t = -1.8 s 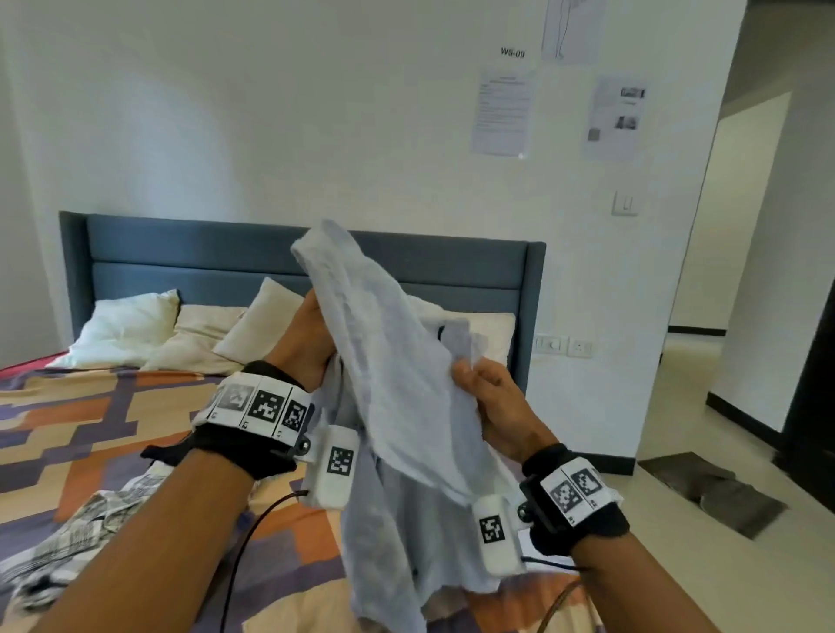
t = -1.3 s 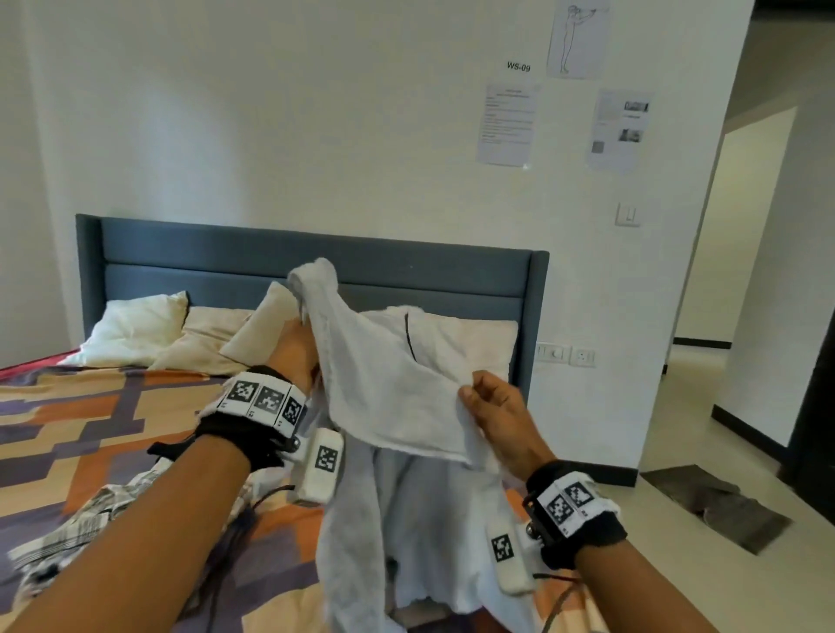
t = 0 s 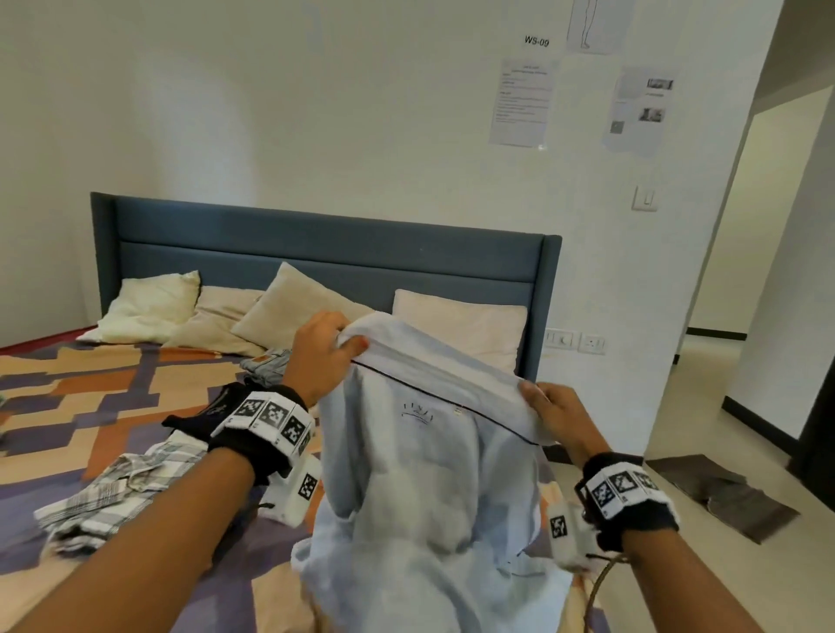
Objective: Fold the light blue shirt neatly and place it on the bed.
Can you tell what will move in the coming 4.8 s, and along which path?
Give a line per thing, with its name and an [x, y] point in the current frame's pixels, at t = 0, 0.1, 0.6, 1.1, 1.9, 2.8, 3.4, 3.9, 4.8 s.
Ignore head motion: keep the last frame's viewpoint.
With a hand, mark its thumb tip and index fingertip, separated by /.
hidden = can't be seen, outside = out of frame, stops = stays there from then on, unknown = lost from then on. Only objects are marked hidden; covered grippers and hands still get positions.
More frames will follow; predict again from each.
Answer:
light blue shirt: [428, 483] [427, 491] [417, 562] [392, 593] [407, 574] [444, 544] [421, 502] [462, 511] [445, 542]
left hand: [361, 337]/[350, 338] [357, 348]/[352, 342] [333, 436]/[337, 433] [327, 408]/[327, 411] [365, 444]/[357, 459] [379, 514]/[378, 523] [360, 384]/[355, 392] [470, 447]/[468, 411] [412, 426]/[400, 449]
right hand: [518, 377]/[536, 412] [510, 384]/[527, 408] [530, 432]/[536, 421] [475, 514]/[478, 506] [454, 455]/[451, 424] [501, 371]/[498, 379] [525, 365]/[523, 369] [516, 372]/[513, 359] [509, 423]/[501, 426]

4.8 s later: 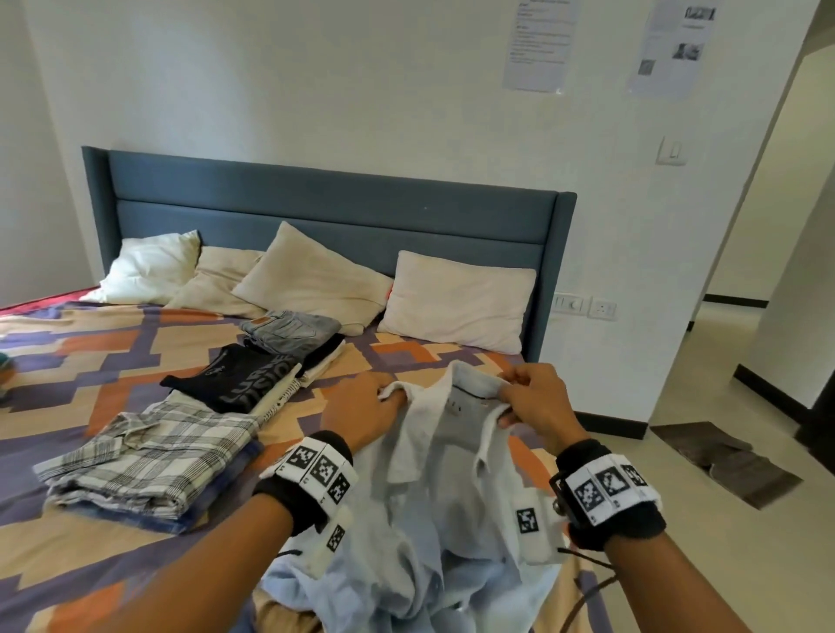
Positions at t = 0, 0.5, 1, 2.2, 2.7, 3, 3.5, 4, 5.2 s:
light blue shirt: [431, 509] [431, 504] [360, 468] [385, 459] [397, 519] [400, 542] [405, 409] [432, 365] [419, 440]
left hand: [400, 391]/[386, 414] [434, 396]/[426, 385] [349, 337]/[358, 320] [397, 302]/[389, 301] [313, 480]/[319, 456] [343, 453]/[329, 468] [324, 288]/[319, 289] [310, 276]/[306, 286] [363, 361]/[349, 353]
right hand: [504, 389]/[495, 392] [475, 375]/[475, 345] [404, 405]/[415, 412] [401, 384]/[411, 381] [496, 409]/[496, 427] [484, 513]/[488, 507] [517, 333]/[516, 329] [544, 330]/[550, 355] [505, 370]/[517, 376]

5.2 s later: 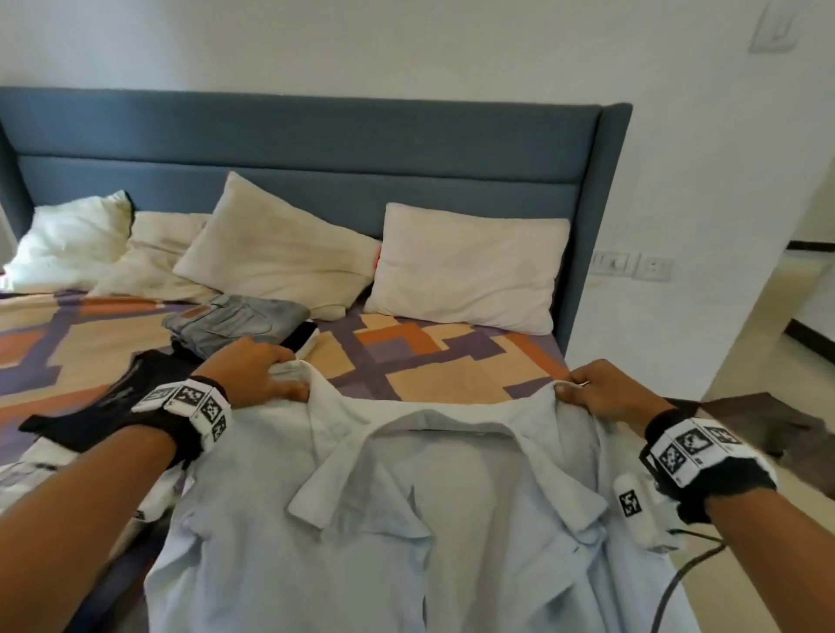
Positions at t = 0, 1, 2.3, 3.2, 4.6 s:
light blue shirt: [417, 529] [417, 516] outside outside outside
left hand: [317, 394]/[298, 376] [377, 384]/[375, 391] outside outside outside
right hand: [553, 389]/[576, 403] [472, 399]/[473, 401] outside outside outside

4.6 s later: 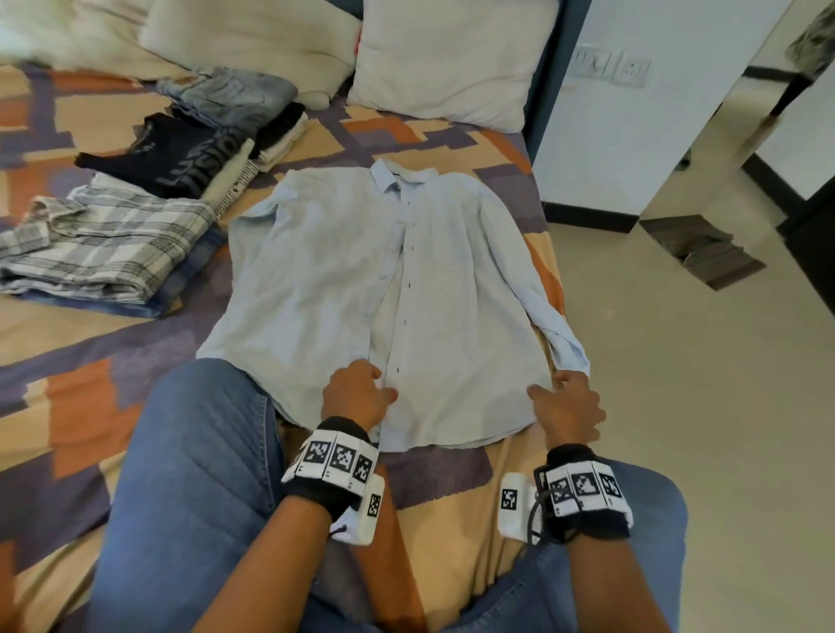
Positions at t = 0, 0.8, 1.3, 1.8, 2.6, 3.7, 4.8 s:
light blue shirt: [398, 307] [398, 302] [400, 307] [400, 307] [411, 367] [405, 274] [410, 271]
left hand: [394, 389]/[373, 374] [397, 407]/[387, 391] [268, 294]/[256, 292] [280, 317]/[241, 319] [383, 330]/[373, 305] [393, 213]/[397, 205] [402, 210]/[398, 199]
right hand: [534, 386]/[555, 376] [420, 389]/[427, 394] [535, 343]/[532, 349] [539, 339]/[547, 343] [460, 388]/[470, 373] [407, 213]/[410, 209] [413, 231]/[403, 219]

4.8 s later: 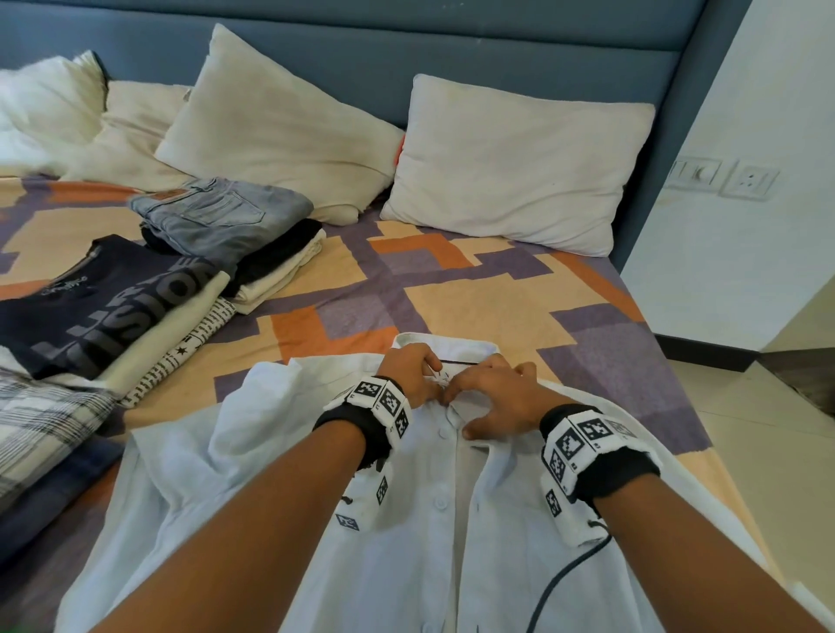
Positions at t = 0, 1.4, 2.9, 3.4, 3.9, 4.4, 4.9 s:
light blue shirt: [454, 522] [448, 514] [450, 520] [451, 536] [457, 540] [446, 543] [448, 542]
left hand: [442, 388]/[438, 367] [443, 392]/[440, 356] [454, 385]/[437, 349] [448, 438]/[435, 449] [451, 435]/[424, 423] [442, 435]/[437, 447] [444, 431]/[430, 439]
right hand: [462, 435]/[445, 407] [458, 383]/[456, 382] [452, 386]/[465, 360] [464, 444]/[470, 442] [458, 443]/[465, 464] [456, 444]/[451, 447] [443, 456]/[447, 454]

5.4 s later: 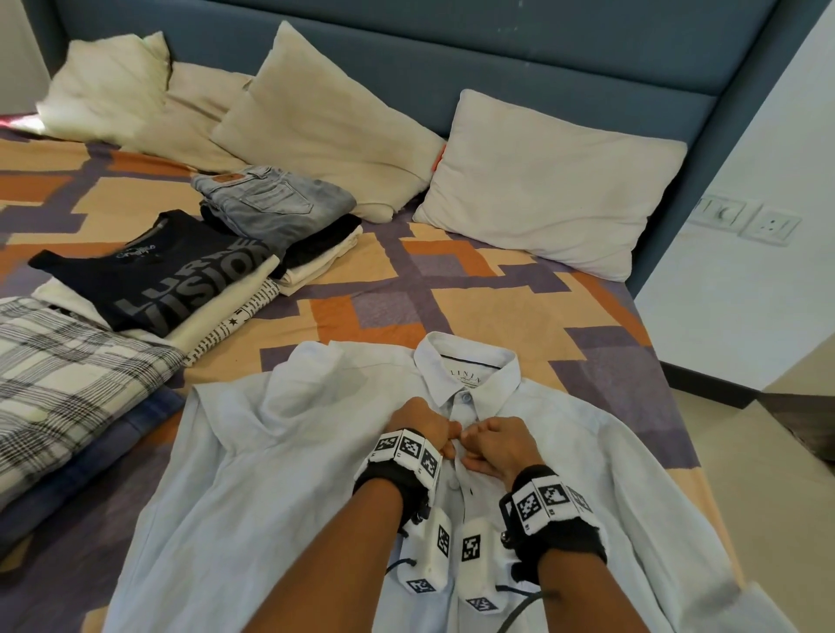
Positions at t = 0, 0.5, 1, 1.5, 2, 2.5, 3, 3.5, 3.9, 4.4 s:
light blue shirt: [454, 522] [454, 551] [457, 553] [454, 561] [456, 562] [453, 576] [449, 596] outside outside outside
left hand: [459, 426]/[447, 438] [454, 493]/[449, 504] [455, 484]/[439, 498] [469, 478]/[439, 496] [439, 482]/[432, 482] [434, 468]/[430, 490] [437, 503]/[424, 491] [444, 588]/[435, 626] [435, 587]/outside [437, 573]/outside
right hand: [462, 438]/[465, 438] [470, 497]/[483, 488] [464, 497]/[467, 525] [456, 509]/[465, 508] [458, 513]/[459, 511] [462, 496]/[454, 508] [450, 535]/[470, 517] [480, 612]/[473, 632] [452, 612]/outside [438, 620]/[446, 627]

